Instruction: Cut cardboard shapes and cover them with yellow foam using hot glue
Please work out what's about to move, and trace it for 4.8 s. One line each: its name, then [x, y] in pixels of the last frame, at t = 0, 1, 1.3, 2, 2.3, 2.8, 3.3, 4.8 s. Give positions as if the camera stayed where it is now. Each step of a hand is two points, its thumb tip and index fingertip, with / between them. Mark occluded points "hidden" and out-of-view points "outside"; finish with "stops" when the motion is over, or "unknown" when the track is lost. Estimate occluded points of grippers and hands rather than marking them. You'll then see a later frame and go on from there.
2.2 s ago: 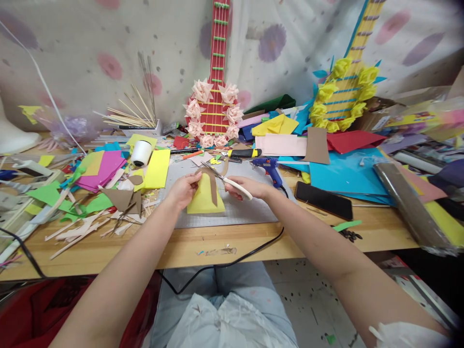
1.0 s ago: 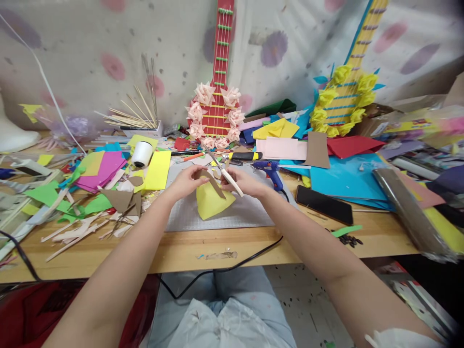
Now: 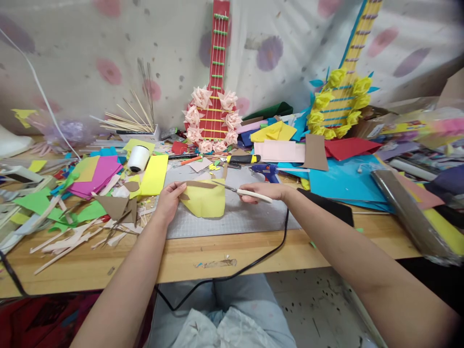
white-handled scissors: [239, 191] [239, 191] [240, 191] [240, 191] [240, 190] [236, 190] [231, 189] [227, 190]
right hand: [241, 202]/[249, 202] [241, 202]/[251, 200] [240, 201]/[250, 199] [241, 202]/[250, 197] [240, 202]/[250, 196] [235, 200]/[247, 199] [228, 199]/[239, 196] [224, 199]/[234, 196]

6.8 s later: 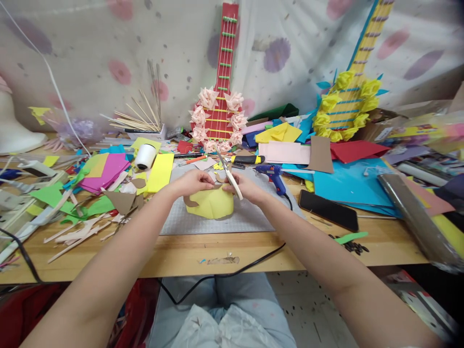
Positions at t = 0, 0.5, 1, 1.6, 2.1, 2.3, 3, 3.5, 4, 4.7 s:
white-handled scissors: [235, 180] [243, 189] [235, 186] [239, 184] [237, 196] [236, 196] [236, 195] stops
curved brown cardboard piece with yellow foam: [211, 200] [204, 181] [207, 189] [196, 206] [195, 205] stops
left hand: [216, 187]/[215, 186] [191, 174]/[188, 173] [194, 181]/[191, 180] [204, 189]/[206, 183] [205, 193]/[212, 186] [208, 190]/[214, 183] [208, 193]/[214, 190] [210, 190]/[215, 188] stops

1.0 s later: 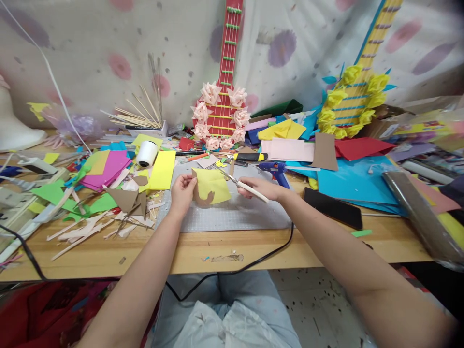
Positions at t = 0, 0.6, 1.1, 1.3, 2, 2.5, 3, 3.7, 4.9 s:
white-handled scissors: [239, 184] [242, 181] [241, 194] [240, 193] [240, 193] [239, 191] [239, 190] [238, 190] [252, 190]
curved brown cardboard piece with yellow foam: [210, 187] [199, 204] stops
left hand: [197, 179]/[194, 177] [208, 186]/[209, 181] [209, 190]/[215, 183] [211, 188]/[217, 181] [212, 191]/[218, 187] [214, 188]/[218, 186] stops
right hand: [236, 194]/[241, 195] [238, 190]/[248, 186] [245, 203]/[248, 202] [243, 203]/[247, 203] [245, 202]/[245, 201] [242, 201]/[246, 200] [242, 200]/[248, 199] [241, 201]/[248, 198] [260, 200]/[255, 200]

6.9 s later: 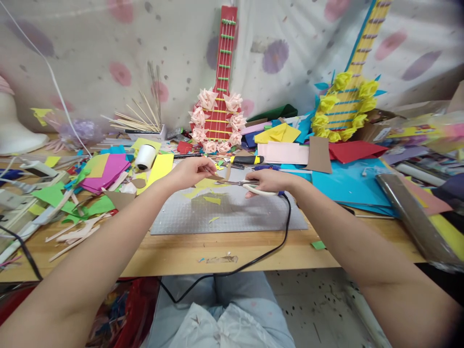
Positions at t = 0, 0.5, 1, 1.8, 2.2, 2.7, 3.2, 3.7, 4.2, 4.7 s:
left hand: [212, 175]/[215, 173] [218, 181]/[217, 175] [218, 181]/[218, 176] [217, 180]/[218, 176] [219, 180]/[218, 175] [217, 180]/[217, 175] [219, 181]/[219, 176] stops

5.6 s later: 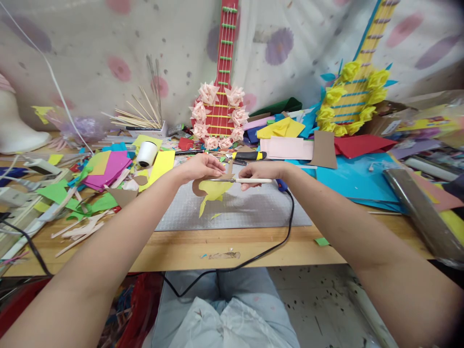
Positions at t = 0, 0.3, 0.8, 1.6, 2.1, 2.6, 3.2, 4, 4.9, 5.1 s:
white-handled scissors: [239, 181] [238, 181] [237, 181] [237, 181] [238, 181] [239, 181] [226, 166] [239, 168] [231, 185] [229, 184]
curved brown cardboard piece with yellow foam: [212, 189] [212, 189] [212, 190] [210, 191] [209, 191] [207, 182] [212, 173] stops
left hand: [225, 177]/[226, 171] [225, 177]/[225, 172] [225, 177]/[225, 171] [225, 177]/[226, 171] [223, 175]/[223, 169] [214, 164]/[213, 159] [212, 159]/[207, 149] [200, 175]/[196, 175] [204, 174]/[199, 174] [205, 174]/[199, 174]
right hand: [241, 191]/[246, 187] [239, 191]/[246, 188] [239, 192]/[244, 189] [238, 194]/[244, 190] [241, 193]/[247, 187] [239, 190]/[248, 188] [210, 178]/[219, 173] [230, 172]/[236, 177] [228, 194]/[240, 196] [226, 194]/[240, 195]

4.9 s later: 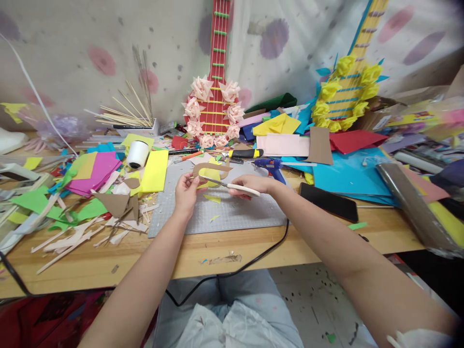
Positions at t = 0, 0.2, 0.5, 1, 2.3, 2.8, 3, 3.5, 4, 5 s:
white-handled scissors: [229, 186] [227, 185] [227, 184] [227, 186] [225, 183] [227, 184] [231, 186] [231, 187] [237, 173] [226, 181]
left hand: [201, 175]/[195, 174] [201, 175]/[195, 175] [200, 175]/[194, 176] [199, 176]/[195, 176] [198, 177]/[193, 178] [198, 178]/[196, 179] [199, 179]/[196, 179] [197, 175]/[192, 175] [190, 178]/[187, 175] [198, 177]/[194, 173]
right hand: [227, 195]/[239, 196] [225, 195]/[240, 196] [225, 195]/[238, 196] [225, 195]/[237, 195] [223, 194]/[235, 191] [225, 194]/[236, 192] [230, 196]/[239, 194] [230, 199]/[242, 198] [236, 183]/[241, 188] [224, 192]/[229, 189]

